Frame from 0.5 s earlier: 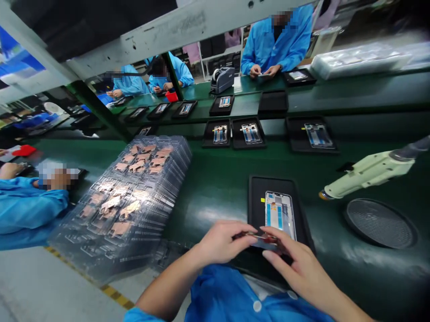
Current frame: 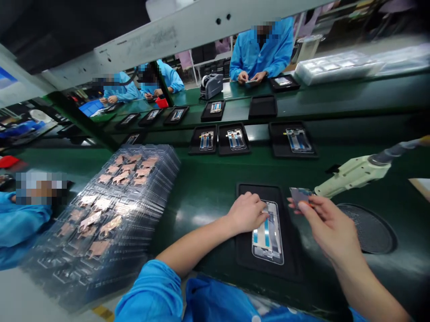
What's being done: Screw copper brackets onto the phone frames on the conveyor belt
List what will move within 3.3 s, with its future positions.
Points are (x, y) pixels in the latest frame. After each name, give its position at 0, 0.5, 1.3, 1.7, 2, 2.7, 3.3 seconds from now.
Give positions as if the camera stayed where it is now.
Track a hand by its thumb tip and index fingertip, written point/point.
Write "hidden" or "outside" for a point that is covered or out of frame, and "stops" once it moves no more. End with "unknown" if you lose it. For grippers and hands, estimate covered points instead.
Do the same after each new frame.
copper bracket: (300, 197) (288, 190) (268, 201) (265, 204) stops
left hand: (269, 216)/(264, 208) (273, 218)/(270, 218) (272, 234)/(272, 234) (272, 234)/(271, 235) (272, 233)/(271, 234) (271, 233)/(273, 235) (276, 240)/(276, 218)
right hand: (299, 203)/(299, 198) (289, 194)/(290, 186) (274, 205)/(270, 205) (274, 207)/(268, 207) (273, 207)/(267, 208) (272, 206)/(267, 207) (282, 223)/(264, 206)

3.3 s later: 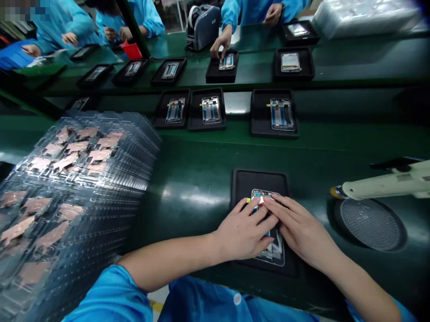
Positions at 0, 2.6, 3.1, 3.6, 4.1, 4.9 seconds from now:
copper bracket: (265, 199) (289, 203) stops
pale green electric screwdriver: (390, 182) hidden hidden (409, 200) (343, 185) (338, 185)
left hand: (274, 239)/(276, 214) (281, 211)/(278, 190) (281, 211)/(278, 191) (287, 223)/(286, 201) (292, 232)/(289, 204) (290, 230)/(289, 204)

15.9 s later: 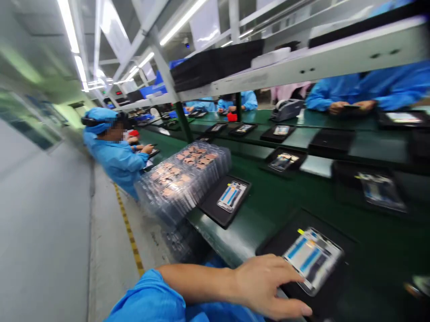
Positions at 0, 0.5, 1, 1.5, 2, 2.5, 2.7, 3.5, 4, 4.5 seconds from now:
copper bracket: hidden hidden (169, 172) (310, 261) (356, 259) (349, 260) (365, 263) (315, 253) (317, 258) (317, 258)
black tray with phone frame: (309, 261) (309, 261) (313, 279) stops
left hand: (316, 321)/(305, 282) (172, 175)/(168, 172) (174, 174)/(168, 174) (309, 239)/(311, 250) (303, 263)/(309, 242) (320, 246)/(311, 244) (327, 277)/(330, 264) (323, 301)/(329, 292) (321, 301)/(326, 294) (322, 301)/(325, 293)

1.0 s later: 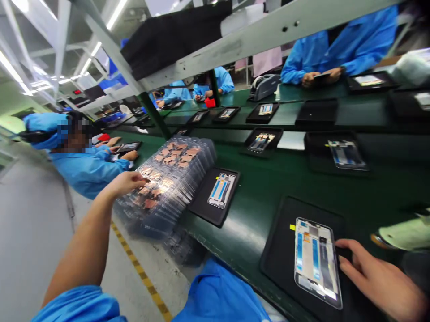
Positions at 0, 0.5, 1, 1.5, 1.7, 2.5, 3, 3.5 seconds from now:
copper bracket: (144, 182) (309, 245) (348, 231) (341, 233) (355, 233) (310, 233) (312, 237) (312, 237)
left hand: (150, 183)/(142, 185) (304, 224)/(307, 233) (300, 246)/(301, 222) (313, 225)/(304, 223) (325, 257)/(325, 241) (326, 284)/(329, 270) (325, 284)/(327, 272) (325, 283)/(325, 272)
right hand: (338, 259)/(335, 252) (318, 249)/(300, 236) (339, 226)/(344, 227) (340, 228)/(347, 229) (349, 230)/(349, 228) (321, 235)/(314, 232) (323, 236)/(316, 236) (324, 237)/(318, 236)

